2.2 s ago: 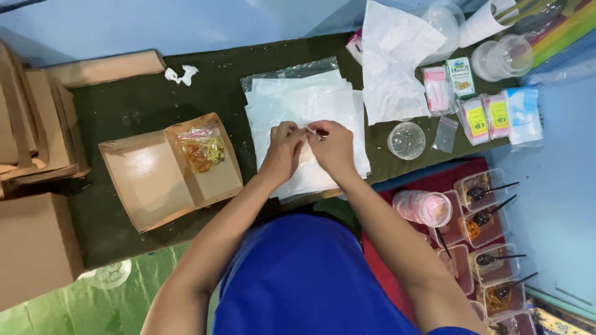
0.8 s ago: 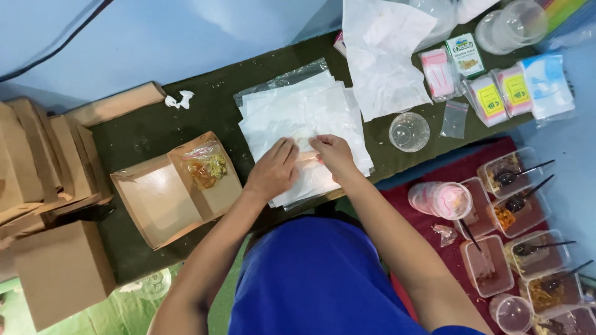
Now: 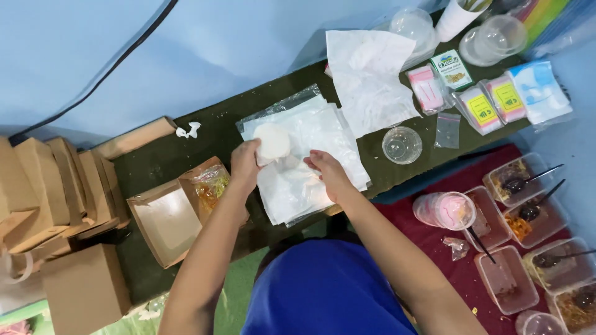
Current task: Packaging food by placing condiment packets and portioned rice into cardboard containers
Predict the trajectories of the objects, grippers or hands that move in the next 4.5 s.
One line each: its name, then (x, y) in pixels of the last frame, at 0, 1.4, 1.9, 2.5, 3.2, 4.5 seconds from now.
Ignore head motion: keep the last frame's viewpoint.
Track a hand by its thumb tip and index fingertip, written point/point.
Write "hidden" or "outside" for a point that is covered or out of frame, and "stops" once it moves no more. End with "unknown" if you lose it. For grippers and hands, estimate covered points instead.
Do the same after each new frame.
paper-wrapped rice portion: (272, 142) (268, 202) (294, 166) (285, 168) (300, 169) (230, 210)
loose white wrapping paper sheet: (369, 79) (369, 79) (369, 79) (369, 79) (369, 79) (308, 134)
left hand: (258, 140)/(259, 141) (265, 209)/(255, 181) (292, 167)/(280, 156) (288, 165)/(275, 155) (303, 178)/(287, 159) (223, 209)/(211, 199)
right hand: (312, 156)/(311, 151) (268, 204)/(268, 188) (295, 166)/(305, 157) (288, 186)/(285, 155) (306, 170)/(305, 152) (294, 186)/(292, 183)

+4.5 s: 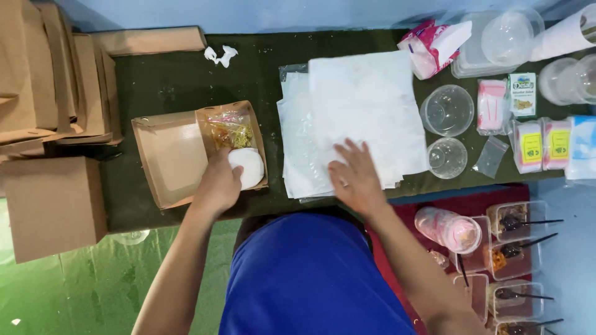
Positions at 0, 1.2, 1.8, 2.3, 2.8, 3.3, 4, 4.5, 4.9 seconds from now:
paper-wrapped rice portion: (246, 167) (234, 171) (234, 171) (244, 164) (242, 167) (233, 171) (245, 168) (245, 168) hidden
cardboard food box with condiment packet: (199, 154) (199, 154) (199, 154) (199, 154) (204, 154) (198, 158) (195, 159) (225, 153) (231, 151)
loose white wrapping paper sheet: (365, 116) (339, 138) stops
left hand: (241, 165)/(228, 148) (333, 138)/(318, 108) (335, 168)/(321, 132) (257, 169)/(236, 145) (251, 181)/(237, 159) (182, 201)/(148, 189) (180, 206)/(146, 195) (213, 203)/(204, 190) (238, 194)/(252, 178)
right hand: (328, 168)/(328, 164) (347, 122)/(355, 92) (335, 174)/(337, 142) (314, 171)/(314, 142) (261, 170)/(264, 148) (234, 185)/(231, 162) (218, 160)/(215, 137) (258, 147)/(253, 132) (266, 148)/(263, 130)

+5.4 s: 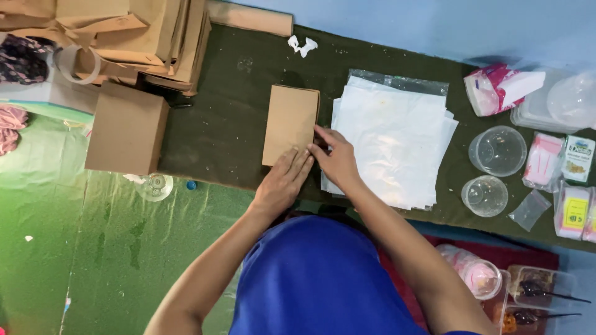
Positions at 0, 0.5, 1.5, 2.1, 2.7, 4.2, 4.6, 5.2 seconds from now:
cardboard food box with condiment packet: (292, 127) (293, 126) (227, 139) (220, 142) stops
empty cardboard food box: outside outside outside outside (298, 90) (284, 105) stops
left hand: (302, 175)/(314, 157) (309, 177)/(307, 162) (248, 181)/(222, 171) (137, 11)/(135, 14) (318, 144)/(318, 142) (230, 125)/(236, 114) (255, 132)/(252, 121) (363, 198)/(371, 174)
right hand: (311, 145)/(316, 125) (309, 148)/(318, 136) (256, 173)/(241, 147) (289, 153)/(285, 131) (324, 119)/(334, 100) (334, 124)/(338, 111) (333, 136)/(341, 124) (346, 213)/(347, 210)

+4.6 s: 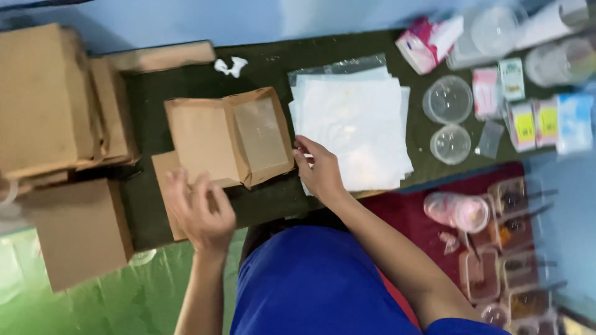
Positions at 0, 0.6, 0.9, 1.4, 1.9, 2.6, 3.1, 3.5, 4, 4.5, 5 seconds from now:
small clear plastic cup: (451, 144) (451, 144) (451, 144) (451, 144) (451, 144) (451, 144) (451, 143) (451, 144) (447, 139) (452, 236) outside
wide clear plastic tub: (448, 100) (448, 100) (448, 100) (448, 100) (425, 106) hidden hidden hidden hidden hidden hidden
left hand: (216, 185)/(209, 175) (345, 198)/(343, 172) (359, 199)/(346, 169) (421, 148)/(435, 128) (389, 130)/(390, 130) (441, 172)/(471, 140) (462, 178)/(479, 150) (462, 179)/(478, 153) (456, 168)/(485, 145) (464, 273)/(502, 250) outside
right hand: (295, 152)/(297, 138) (335, 217)/(335, 212) (364, 252)/(362, 248) (396, 288)/(395, 282) (404, 260)/(424, 252) (385, 263)/(412, 259) (375, 299)/(397, 300) (374, 300)/(395, 302) (390, 308)/(413, 308) outside outside

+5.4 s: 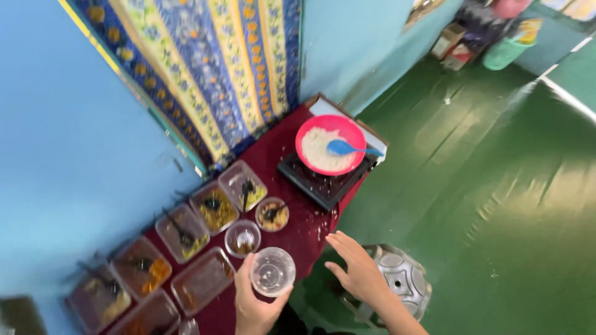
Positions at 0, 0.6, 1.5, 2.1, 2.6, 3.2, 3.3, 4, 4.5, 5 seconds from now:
small clear plastic cup: (272, 272) (253, 240) (265, 227) (258, 238) (298, 213) (305, 182) (300, 192) (322, 200) (314, 185) (300, 182)
blue rice paddle: (346, 149) (346, 149) (346, 149) (346, 149) (341, 146) (337, 160) (337, 161) (336, 152) (335, 143) (333, 141)
left hand: (288, 287)/(249, 256) (267, 255)/(231, 220) (261, 221)/(241, 219) (280, 238)/(234, 227) (316, 216)/(279, 198) (309, 173)/(288, 177) (288, 180)/(291, 181) (348, 197)/(309, 195) (338, 185)/(306, 180) (317, 185)/(290, 179)
right hand: (328, 265)/(327, 239) (307, 220)/(308, 197) (312, 164)/(298, 152) (360, 151)/(357, 135) (361, 153)/(356, 140) (353, 158)/(357, 156) (351, 160)/(356, 157) (357, 148)/(359, 148) (357, 142)/(352, 138) (354, 143)/(351, 139)

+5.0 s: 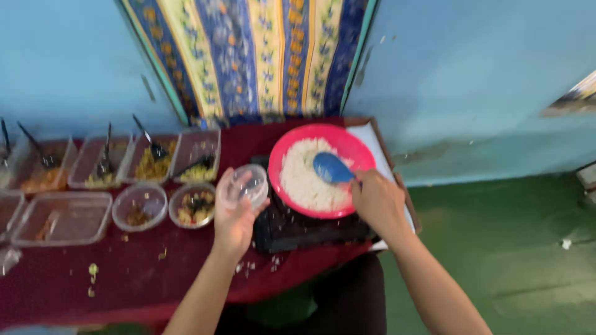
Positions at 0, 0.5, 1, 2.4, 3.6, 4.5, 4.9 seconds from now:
small clear plastic cup: (246, 186) (254, 183) (266, 183) (264, 188) (261, 276) (260, 280) (258, 280)
blue rice paddle: (335, 169) (332, 161) (314, 172) (322, 164) (273, 267) (270, 276) (275, 269)
left hand: (249, 200)/(229, 171) (275, 200)/(241, 168) (285, 199)/(256, 167) (292, 209)/(258, 169) (280, 306)/(251, 252) (277, 305)/(250, 256) (262, 315)/(250, 260)
right hand: (353, 183)/(356, 177) (355, 182)/(352, 170) (339, 193)/(335, 179) (340, 182)/(336, 175) (307, 271)/(293, 264) (302, 283)/(294, 271) (308, 281)/(298, 264)

